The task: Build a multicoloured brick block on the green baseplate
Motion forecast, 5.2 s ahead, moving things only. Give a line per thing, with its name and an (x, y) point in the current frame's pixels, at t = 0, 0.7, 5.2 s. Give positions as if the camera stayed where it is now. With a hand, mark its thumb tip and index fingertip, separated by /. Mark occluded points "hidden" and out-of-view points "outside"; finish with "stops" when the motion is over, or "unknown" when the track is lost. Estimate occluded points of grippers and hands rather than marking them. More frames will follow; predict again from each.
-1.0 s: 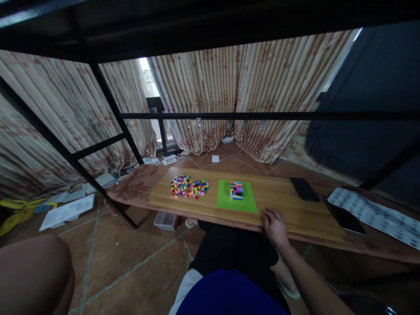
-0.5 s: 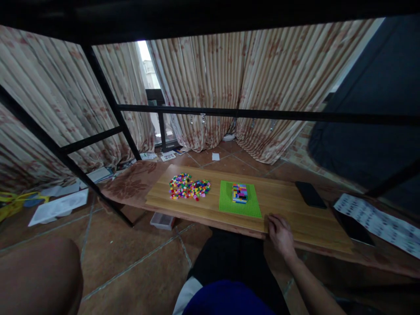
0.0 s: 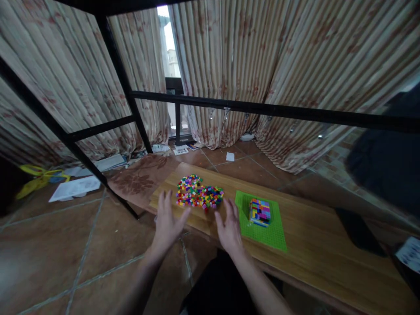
left hand: (188, 210)/(175, 194) (203, 206)/(189, 189) (206, 291)/(204, 270)
right hand: (218, 214)/(224, 200) (203, 186)/(204, 181) unknown

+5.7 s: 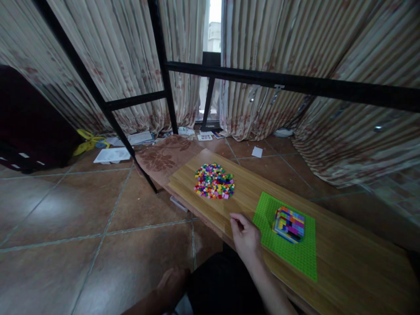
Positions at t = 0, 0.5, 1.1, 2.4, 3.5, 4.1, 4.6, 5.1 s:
small red brick: hidden (218, 197) (237, 210) (283, 205) stops
left hand: (183, 283)/(190, 283) (185, 280)/(193, 279) (213, 253)/(222, 253) (282, 205)/(288, 207) (279, 208)/(286, 205) (254, 223)/(259, 218) (214, 206)/(218, 202) (184, 174)/(186, 169)
right hand: (234, 220)/(228, 217) (220, 198)/(219, 197) (243, 213)/(235, 206) (291, 206)/(280, 204) (319, 224)/(308, 216) unknown

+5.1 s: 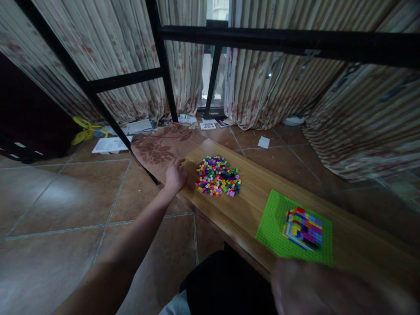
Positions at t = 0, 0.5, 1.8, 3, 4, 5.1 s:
small red brick: hidden hidden (232, 187) (321, 251) (334, 222) (304, 209)
right hand: (282, 277)/(270, 259) (227, 186)/(222, 183) (225, 186)/(227, 188) (331, 255)/(317, 245) (340, 225)/(329, 222) (309, 210)/(301, 209)

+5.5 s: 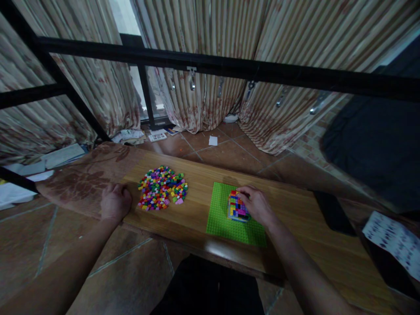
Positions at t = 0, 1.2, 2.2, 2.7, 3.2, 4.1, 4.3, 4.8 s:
small yellow brick: hidden (171, 196) hidden hidden hidden (280, 217) (272, 205) (241, 193)
right hand: (239, 193)/(235, 192) (174, 196)/(168, 195) (206, 216)/(204, 213) (277, 220)/(268, 214) (279, 215)/(271, 212) (282, 219)/(282, 220) (275, 208)/(271, 207) (246, 194)/(242, 196)

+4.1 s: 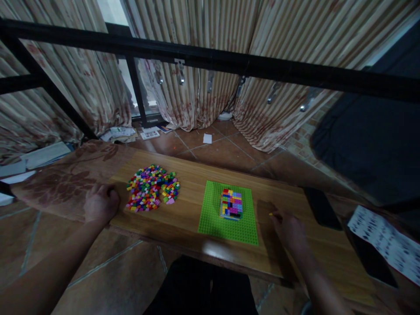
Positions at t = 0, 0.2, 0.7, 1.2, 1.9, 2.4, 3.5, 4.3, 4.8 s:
small yellow brick: (270, 214) (263, 204) (233, 192) stops
right hand: (273, 216)/(272, 218) (265, 206)/(263, 205) (238, 192)/(234, 195) (238, 191)/(233, 197) (237, 191)/(234, 198) (249, 190)/(245, 189) (148, 190)/(147, 189) (144, 192)/(146, 190) (153, 191)/(151, 192)

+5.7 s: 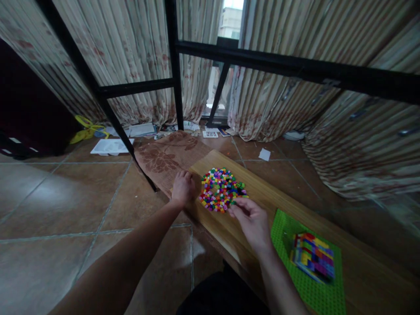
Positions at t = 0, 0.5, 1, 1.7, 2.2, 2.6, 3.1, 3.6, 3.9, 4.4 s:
small dark green brick: (234, 203) (385, 309) (351, 251) (334, 244) (334, 245) (330, 244) (330, 248) stops
right hand: (232, 206)/(231, 202) (397, 310)/(378, 305) (351, 253)/(338, 250) (339, 248)/(326, 251) (336, 248)/(326, 252) (332, 247)/(323, 252) (355, 246)/(338, 238) (248, 196)/(242, 194) (237, 191)/(234, 191) (234, 194)/(231, 192)

